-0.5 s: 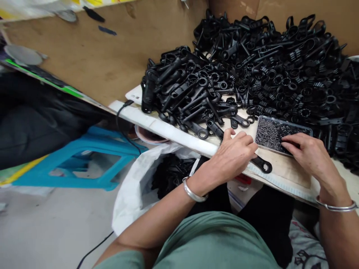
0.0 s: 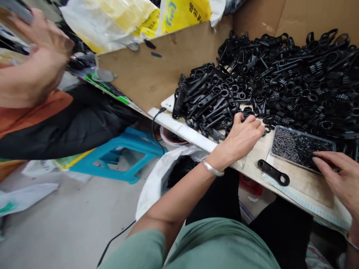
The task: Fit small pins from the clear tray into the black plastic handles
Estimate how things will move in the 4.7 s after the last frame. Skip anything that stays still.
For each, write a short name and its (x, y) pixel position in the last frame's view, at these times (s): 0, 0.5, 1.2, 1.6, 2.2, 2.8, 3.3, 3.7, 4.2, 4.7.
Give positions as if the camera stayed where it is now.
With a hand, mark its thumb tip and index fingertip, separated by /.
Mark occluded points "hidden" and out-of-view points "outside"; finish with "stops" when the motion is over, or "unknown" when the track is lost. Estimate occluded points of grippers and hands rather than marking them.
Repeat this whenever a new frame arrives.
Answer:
black plastic handle with ring end: (237, 142) (237, 146) (230, 142) (229, 143) (230, 143) (231, 142) (230, 144) (242, 156) (236, 153) (236, 150)
black plastic handle with ring end: hidden hidden (248, 123) (245, 124) (259, 150) (271, 166) stops
black plastic handle with ring end: hidden hidden hidden hidden (244, 128) (251, 130) (254, 135) (258, 143) stops
left hand: (255, 132)/(257, 137) (245, 133)/(250, 139) (237, 135)/(251, 129) (237, 138)/(247, 136) (249, 147)/(252, 147) (237, 130)/(236, 132) (231, 136)/(234, 140) (242, 149)/(240, 152) (239, 144)/(237, 148) (238, 141)/(238, 145)
right hand: (316, 159)/(313, 155) (318, 169)/(315, 164) (252, 126)/(251, 126) (256, 127)/(255, 131) (262, 157)/(276, 162) (249, 132)/(247, 127) (259, 140)/(258, 136) (257, 145)/(258, 145) (253, 121)/(250, 115) (250, 117)/(242, 110)

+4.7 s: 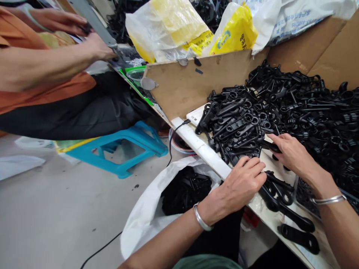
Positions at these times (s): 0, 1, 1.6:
right hand: (273, 149)/(266, 140) (289, 146)/(287, 150) (280, 139)/(283, 137)

